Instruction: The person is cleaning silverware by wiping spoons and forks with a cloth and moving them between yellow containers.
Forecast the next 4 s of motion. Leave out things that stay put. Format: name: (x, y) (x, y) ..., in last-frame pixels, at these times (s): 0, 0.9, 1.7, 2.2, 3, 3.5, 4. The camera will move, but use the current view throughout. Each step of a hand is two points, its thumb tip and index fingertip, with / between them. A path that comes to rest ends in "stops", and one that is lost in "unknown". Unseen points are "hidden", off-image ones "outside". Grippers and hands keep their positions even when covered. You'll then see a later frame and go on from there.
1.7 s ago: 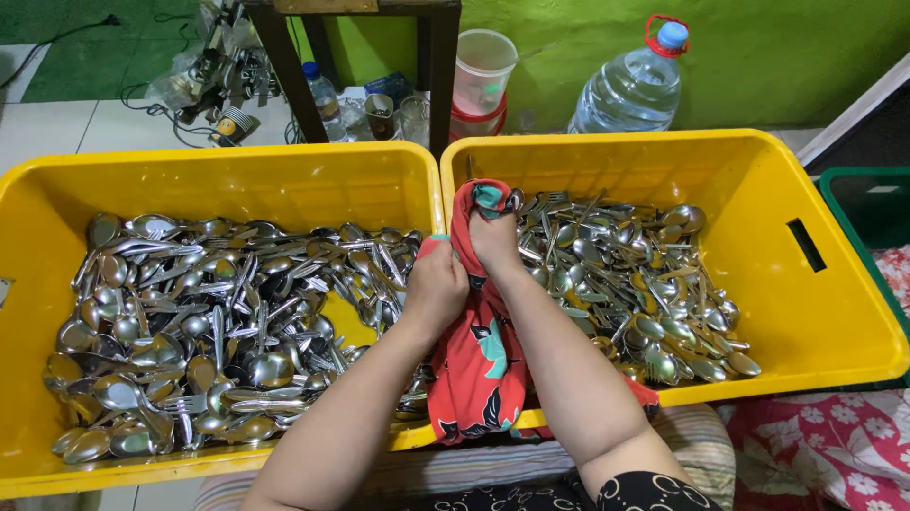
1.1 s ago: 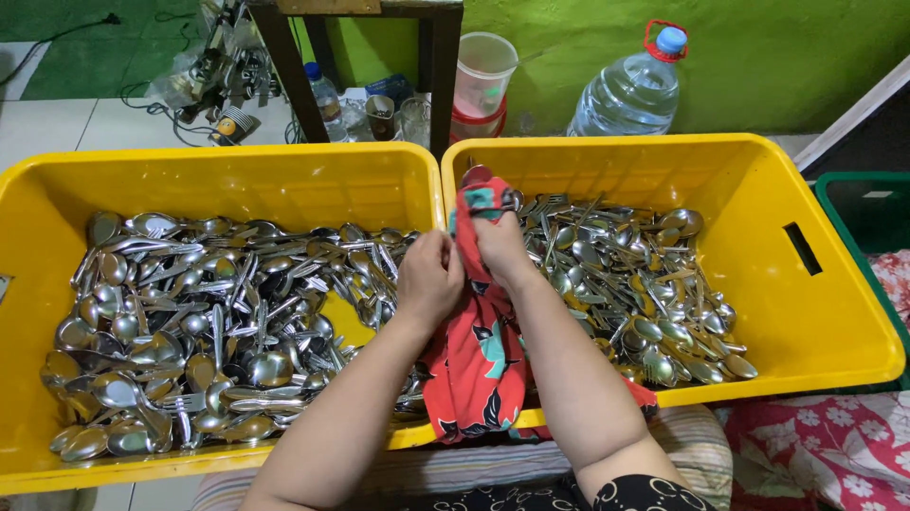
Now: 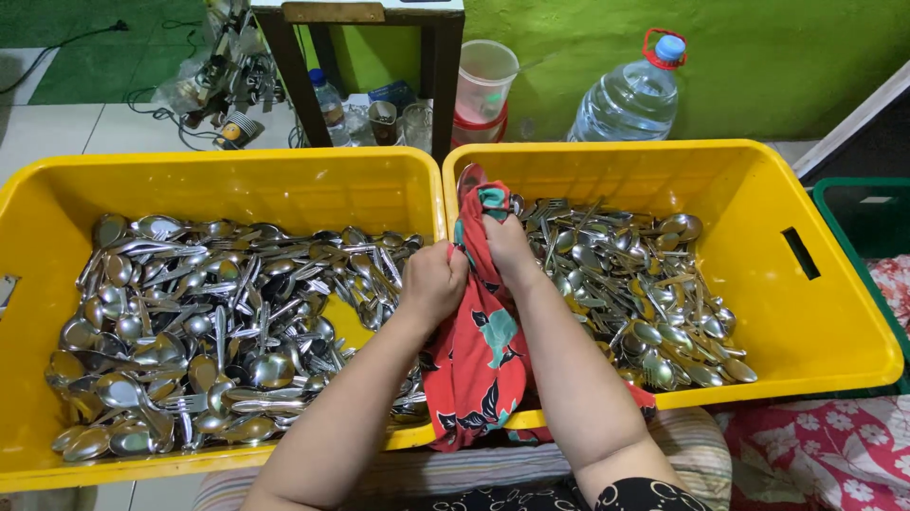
metal spoon: (471, 185) (434, 233) (456, 220) (453, 196) (480, 202) hidden hidden
left hand: (460, 250)/(448, 267) (406, 216)/(401, 216) (427, 232)/(436, 233) (434, 241)/(439, 233) (460, 262)/(453, 267) (472, 278)/(462, 286) (458, 263)/(458, 276)
right hand: (476, 216)/(471, 214) (472, 217)/(467, 218) (511, 201)/(504, 193) (463, 245)/(464, 224) (479, 226)/(476, 219) (506, 210)/(510, 207) (467, 230)/(466, 220)

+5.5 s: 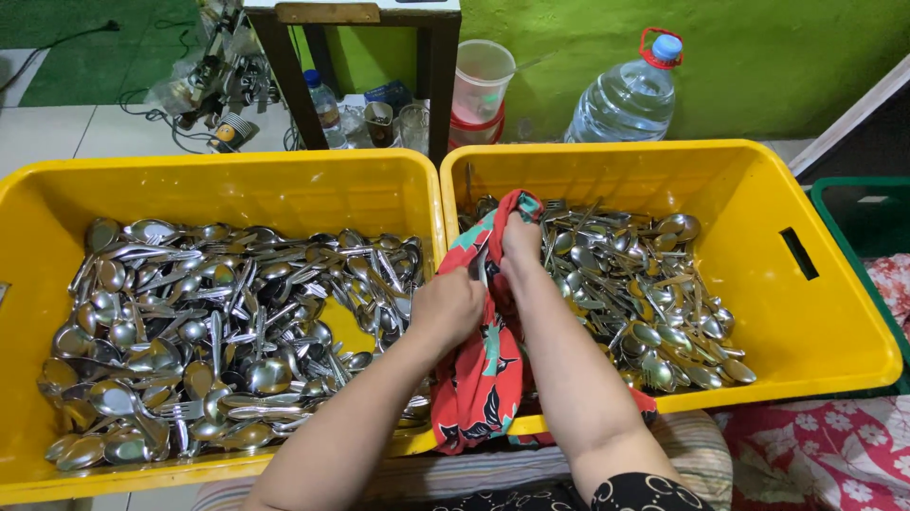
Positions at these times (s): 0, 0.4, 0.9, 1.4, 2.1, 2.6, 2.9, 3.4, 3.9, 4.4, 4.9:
red floral cloth: (481, 341) (472, 324) (466, 320) (463, 324) (461, 325) (463, 324) (461, 326) (461, 325) (472, 337) stops
left hand: (474, 284)/(465, 295) (398, 215)/(434, 233) (417, 307)/(397, 275) (414, 349)/(406, 347) (407, 352)/(408, 347) (394, 324)/(384, 319) (405, 297)/(402, 300) (399, 276)/(401, 282) (450, 260)/(460, 258) (468, 262)/(464, 271) (464, 264)/(463, 267)
right hand: (511, 212)/(507, 217) (494, 216)/(488, 211) (523, 203)/(508, 202) (505, 206)/(497, 214) (496, 201)/(490, 208) (493, 198)/(491, 209) (492, 206)/(487, 214) (474, 215)/(477, 214) (459, 224)/(461, 217) (479, 213)/(466, 212) (461, 221)/(466, 206)

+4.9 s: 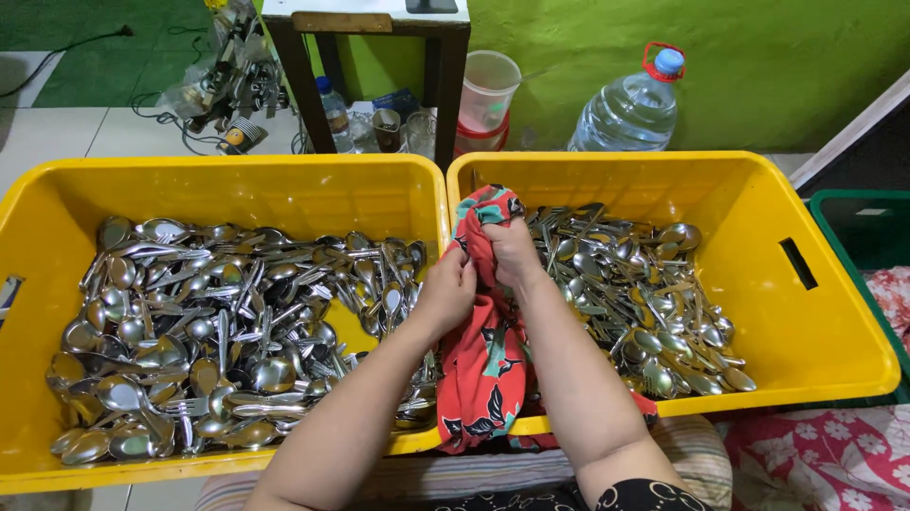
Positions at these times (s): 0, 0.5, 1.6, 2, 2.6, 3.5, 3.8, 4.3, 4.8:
left hand: (473, 267)/(472, 270) (479, 282)/(471, 286) (476, 273)/(467, 276) (474, 275)/(470, 280) (458, 255)/(466, 267) (475, 269)/(479, 275) (483, 282)/(484, 286) (480, 275)/(479, 282) (478, 272)/(474, 281)
right hand: (471, 225)/(477, 211) (474, 239)/(483, 228) (477, 229)/(485, 217) (512, 222)/(506, 225) (477, 232)/(478, 224) (495, 221)/(493, 219) (509, 211)/(508, 205) (480, 226)/(490, 213) (496, 220)/(492, 221)

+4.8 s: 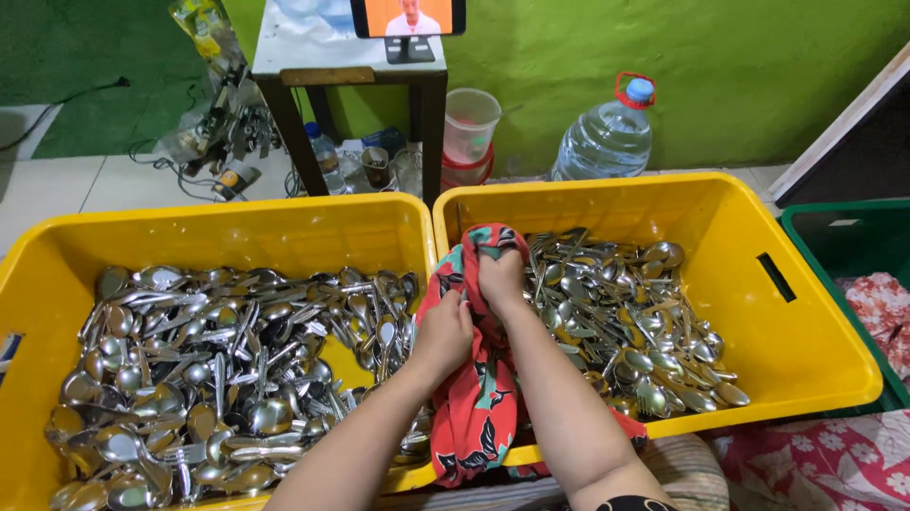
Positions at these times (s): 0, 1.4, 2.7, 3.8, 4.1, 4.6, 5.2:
left hand: (466, 303)/(463, 312) (467, 303)/(467, 313) (464, 305)/(475, 313) (464, 303)/(453, 315) (469, 308)/(476, 324) (467, 305)/(473, 319) (476, 308)/(480, 322)
right hand: (482, 251)/(478, 252) (485, 258)/(476, 261) (467, 270)/(472, 255) (478, 261)/(476, 263) (496, 244)/(493, 246) (468, 265)/(474, 248) (489, 243)/(476, 254)

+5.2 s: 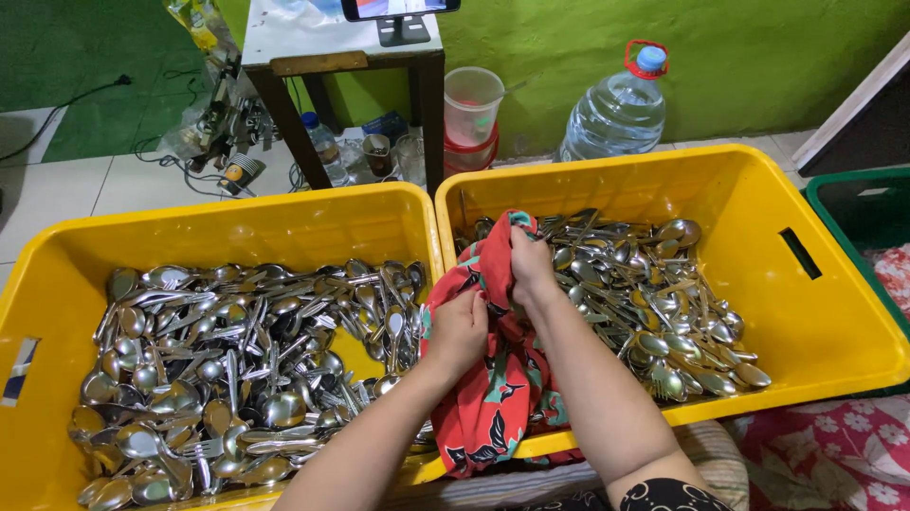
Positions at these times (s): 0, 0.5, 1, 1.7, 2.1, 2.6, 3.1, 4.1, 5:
left hand: (482, 298)/(487, 312) (460, 275)/(442, 302) (482, 289)/(467, 316) (476, 293)/(468, 308) (475, 300)/(479, 316) (472, 296)/(477, 314) (472, 296)/(477, 302) (467, 297)/(472, 302) (462, 294)/(471, 300)
right hand: (494, 230)/(481, 242) (482, 260)/(475, 261) (501, 224)/(490, 232) (473, 250)/(489, 233) (475, 252)/(491, 263) (505, 237)/(497, 234) (494, 241)/(499, 244) (492, 238)/(502, 251) (507, 237)/(504, 251)

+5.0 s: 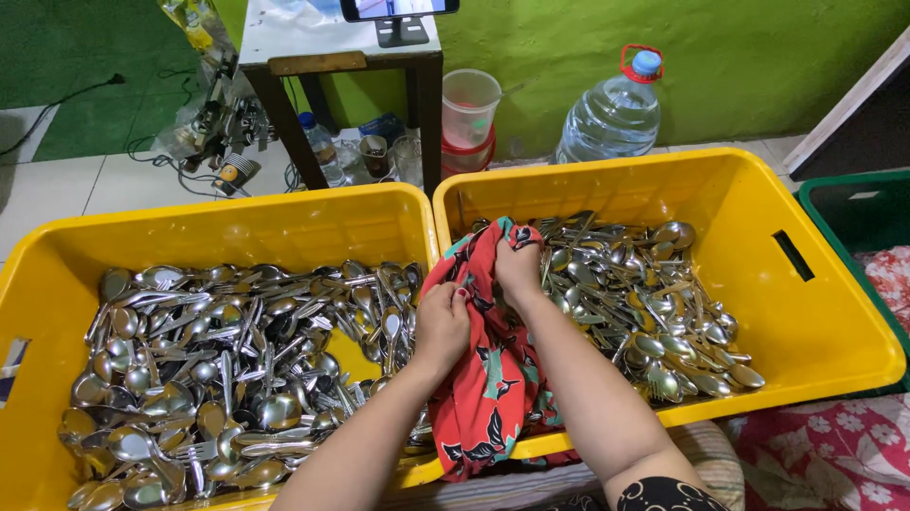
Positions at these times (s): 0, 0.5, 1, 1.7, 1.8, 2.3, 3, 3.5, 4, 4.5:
red floral cloth: (486, 355) (488, 355) (489, 356) (487, 353) (487, 352) (487, 357) (487, 356) (487, 359) (484, 365) (500, 342)
metal spoon: hidden hidden hidden (478, 282) (482, 276) (487, 259) (495, 233) (495, 236) (485, 219) (577, 207)
left hand: (460, 293)/(469, 299) (458, 291)/(468, 295) (466, 295)/(476, 304) (472, 293)/(480, 304) (475, 292)/(481, 301) (460, 287)/(467, 303) (458, 287)/(467, 300) (466, 291)/(474, 301) (455, 287)/(465, 293) (524, 360)/(530, 290)
right hand: (505, 237)/(502, 250) (474, 256)/(479, 235) (476, 246)/(483, 238) (498, 224)/(499, 233) (506, 217)/(510, 232) (485, 242)/(484, 242) (494, 232)/(499, 230) (490, 238)/(495, 232) (461, 274)/(465, 266) (531, 207)/(535, 225)

